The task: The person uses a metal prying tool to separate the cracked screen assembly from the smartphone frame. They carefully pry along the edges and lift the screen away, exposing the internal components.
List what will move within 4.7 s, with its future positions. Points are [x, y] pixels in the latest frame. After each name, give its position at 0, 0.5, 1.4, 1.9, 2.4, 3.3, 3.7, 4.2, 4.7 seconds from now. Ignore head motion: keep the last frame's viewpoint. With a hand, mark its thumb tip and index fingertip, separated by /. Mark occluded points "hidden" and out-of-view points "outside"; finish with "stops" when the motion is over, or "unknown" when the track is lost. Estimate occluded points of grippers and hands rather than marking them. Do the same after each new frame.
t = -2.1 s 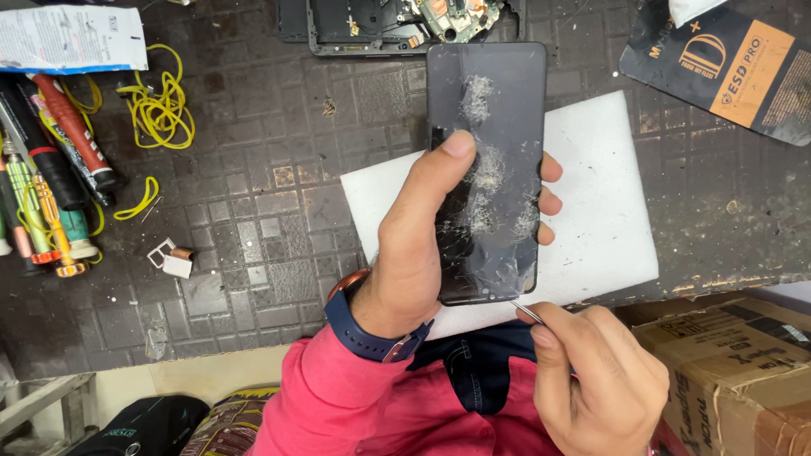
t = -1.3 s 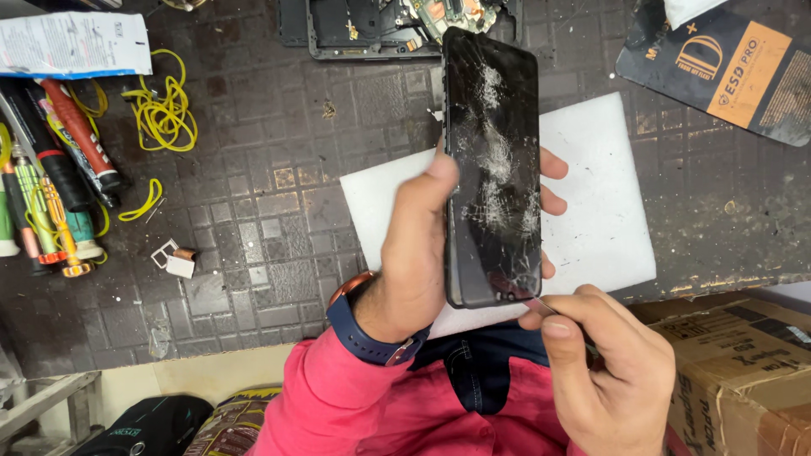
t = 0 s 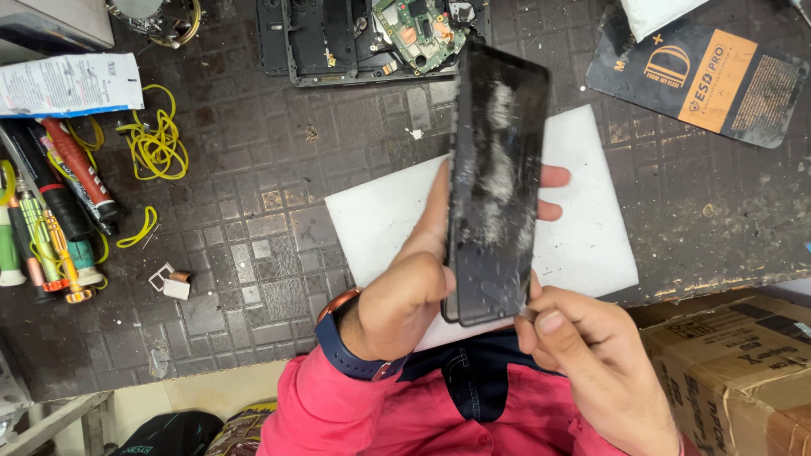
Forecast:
cracked phone screen: [499, 185] [474, 203] [499, 227] [503, 226] [505, 226] [491, 202] [542, 183] [599, 270] [584, 279]
black smartphone frame: [494, 186] [473, 205] [497, 230] [501, 229] [501, 229] [490, 205] [526, 170] [585, 244] [574, 268]
metal tweezers used for prying: [545, 327] [608, 371] [660, 391] [620, 389] [614, 394] [628, 360] [709, 339] [652, 275] [709, 368]
left hand: [449, 281]/[508, 146] [442, 281]/[508, 166] [466, 302]/[532, 175] [467, 300]/[540, 172] [493, 307]/[539, 182] [474, 304]/[533, 162] [484, 295]/[544, 163] [497, 338]/[554, 218] [484, 317]/[523, 272]
right hand: [545, 312]/[528, 343] [619, 382]/[592, 361] [601, 363]/[645, 362] [581, 385]/[626, 365] [585, 408]/[629, 378] [623, 373]/[626, 346] [747, 351]/[671, 328] [639, 290]/[661, 289] [705, 381]/[731, 378]

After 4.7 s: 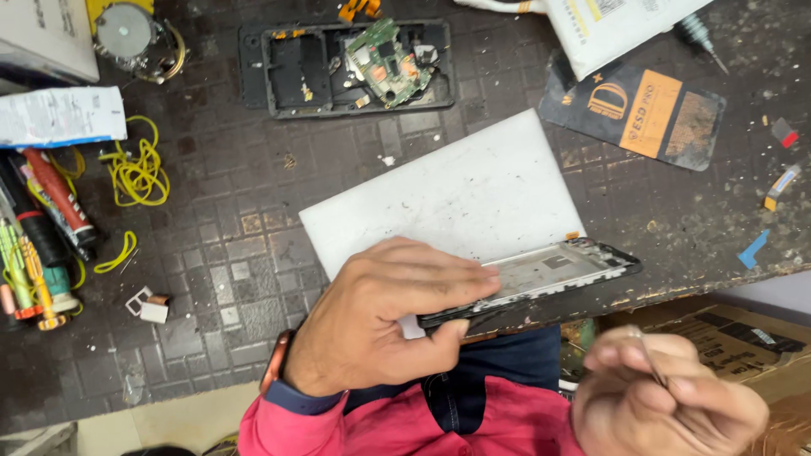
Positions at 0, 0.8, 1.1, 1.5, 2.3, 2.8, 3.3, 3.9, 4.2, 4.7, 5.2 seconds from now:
cracked phone screen: [540, 290] [524, 302] [527, 300] [516, 305] [495, 309] [506, 303] [508, 304] [524, 298] [517, 313] [510, 301] [533, 301]
metal tweezers used for prying: [656, 370] [644, 394] [628, 372] [620, 377] [579, 371] [617, 376] [621, 361] [552, 352] [638, 327] [553, 334] [639, 334]
left hand: [455, 330]/[488, 287] [461, 328]/[491, 284] [462, 325]/[488, 282] [461, 327]/[488, 281] [460, 322]/[485, 280] [462, 318]/[491, 277] [462, 318]/[491, 280] [463, 312]/[495, 271] stops
right hand: [653, 381]/[676, 378] [731, 431]/[690, 400] [636, 407]/[633, 378] [584, 396]/[597, 348] [531, 330]/[544, 317] [545, 322]/[568, 343] [567, 307]/[585, 349] [535, 337]/[550, 376] [579, 302]/[607, 304] [535, 349]/[542, 359] [606, 298]/[635, 338]

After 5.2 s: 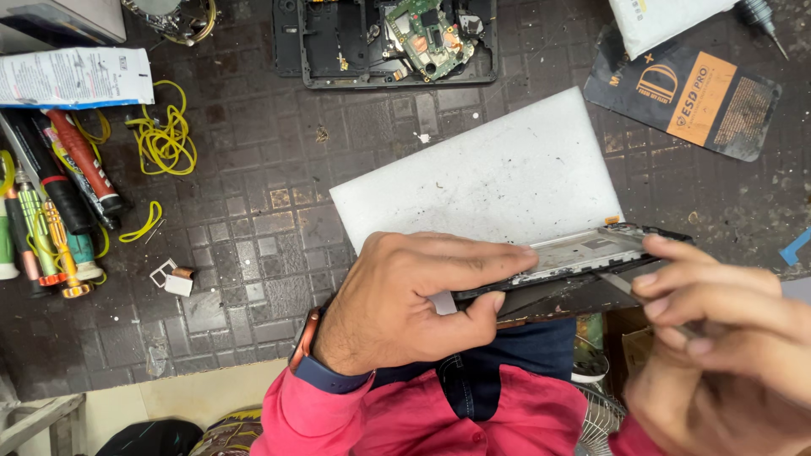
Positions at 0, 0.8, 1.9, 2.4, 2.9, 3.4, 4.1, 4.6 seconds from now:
cracked phone screen: [573, 291] [579, 278] [572, 285] [558, 295] [554, 298] [538, 302] [525, 307] [527, 309]
black smartphone frame: [573, 258] [574, 250] [567, 241] [560, 221] [544, 216] [534, 215] stops
metal tweezers used for prying: [684, 332] [662, 342] [721, 303] [707, 335] [691, 332] [657, 334] [613, 332] [622, 336]
left hand: [494, 302]/[527, 259] [490, 290]/[523, 249] [485, 271]/[511, 235] [484, 238]/[498, 210] [475, 217]/[489, 189] [465, 206]/[476, 175] [460, 198]/[468, 178] [493, 235]/[479, 189]
right hand: [649, 292]/[680, 336] [617, 323]/[644, 347] [704, 295]/[726, 315] [662, 287]/[702, 318] [656, 309]/[690, 332] [629, 316]/[659, 339] [600, 308]/[608, 335] [606, 307]/[602, 322]

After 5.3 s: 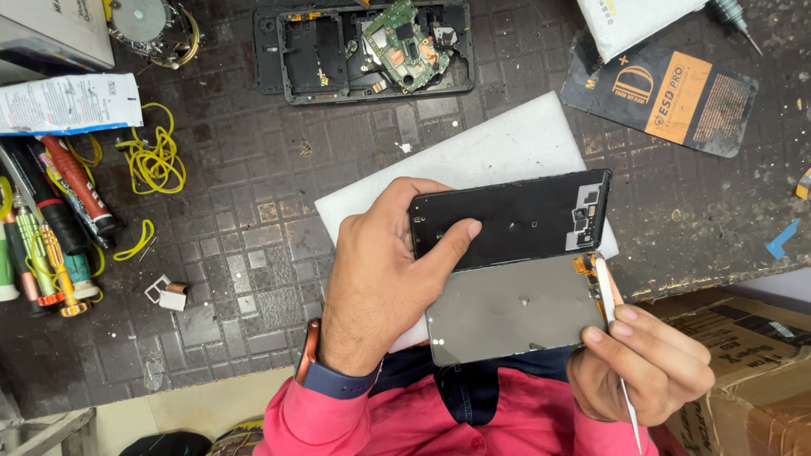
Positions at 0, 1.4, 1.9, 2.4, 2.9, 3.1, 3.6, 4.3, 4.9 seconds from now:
cracked phone screen: [514, 309] [527, 311] [731, 369] [769, 167] [739, 112] [723, 119] stops
black smartphone frame: [509, 222] [514, 222] [508, 217] [505, 245] [503, 269] [501, 266] [500, 273] [492, 269] [500, 273]
metal tweezers used for prying: [617, 348] [639, 355] [705, 307] [773, 257] outside [778, 226] [590, 288] [548, 286] [524, 279]
white foam pad: [466, 220] [466, 220] [466, 220] [466, 220] [465, 244] stops
left hand: [469, 225]/[446, 203] [481, 221]/[452, 195] [466, 226]/[443, 202] [464, 249]/[443, 219] [465, 265]/[449, 234] [467, 262]/[448, 230] [472, 268]/[453, 228] stops
right hand: [610, 314]/[596, 333] [607, 300]/[613, 332] [671, 319]/[675, 317] outside/[806, 220] outside outside/[809, 185] [527, 256]/[548, 218] [517, 234]/[529, 224] [524, 244]/[532, 240]

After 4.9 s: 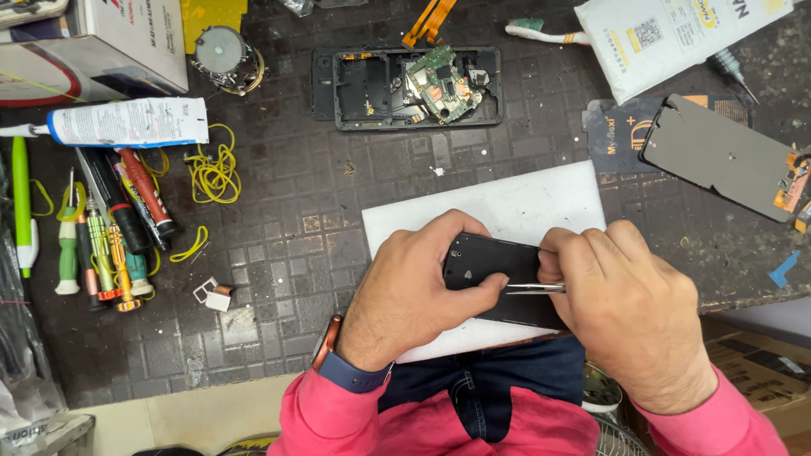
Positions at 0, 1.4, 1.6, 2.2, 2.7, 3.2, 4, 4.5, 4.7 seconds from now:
black smartphone frame: [526, 282] [531, 277] [530, 281] [531, 279] [527, 272] [528, 268] [526, 263] [524, 265] [517, 254]
metal tweezers used for prying: [547, 289] [572, 298] [555, 297] [542, 287] [794, 193] [749, 256] [635, 329] stops
left hand: [503, 277]/[481, 241] [502, 280]/[485, 239] [500, 282]/[485, 246] [497, 285]/[482, 251] [493, 270]/[476, 240] [494, 268]/[477, 230] [493, 266]/[477, 232] [487, 264]/[470, 239] [477, 257]/[459, 231]
right hand: [547, 257]/[556, 253] [547, 253]/[553, 243] [550, 269]/[547, 243] [560, 260]/[544, 229] [772, 170]/[770, 193] [710, 235]/[725, 234] [600, 310]/[613, 307] [594, 304]/[619, 301] [594, 301]/[626, 294]

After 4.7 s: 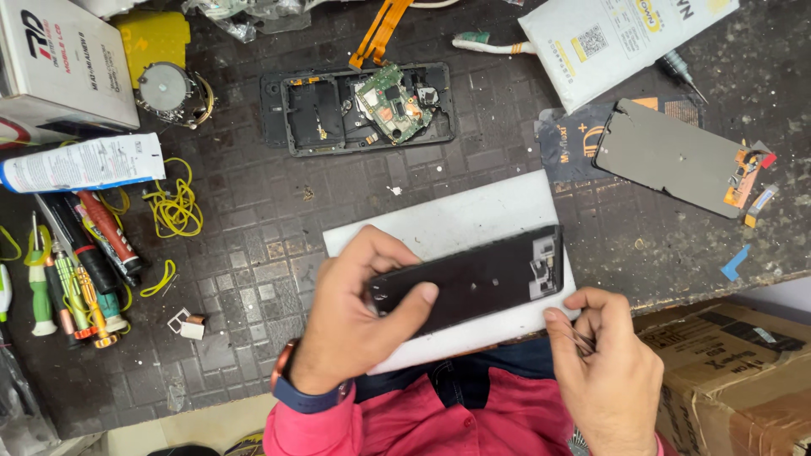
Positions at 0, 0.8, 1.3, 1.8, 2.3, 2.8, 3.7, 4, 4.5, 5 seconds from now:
black smartphone frame: [466, 282] [446, 273] [441, 282] [440, 287] [448, 278] [447, 272] stops
metal tweezers used for prying: [584, 341] [614, 351] [640, 353] [639, 289] [659, 336] [590, 381] [572, 383] [569, 382] [576, 382] [559, 383]
left hand: [430, 286]/[412, 263] [453, 299]/[440, 298] [453, 292]/[442, 299] [449, 289]/[439, 300] [455, 285]/[448, 291] [454, 279]/[448, 288] [455, 276]/[444, 283] [454, 276]/[446, 276] [463, 280]/[421, 245] [462, 279]/[422, 242]
right hand: [551, 312]/[579, 305] [589, 344]/[601, 312] [640, 347]/[647, 356] [672, 323]/[671, 333] [643, 347]/[639, 345] [554, 355]/[578, 350] [534, 354]/[561, 353] [530, 353]/[561, 355] [538, 350]/[572, 354] [524, 352]/[550, 359]

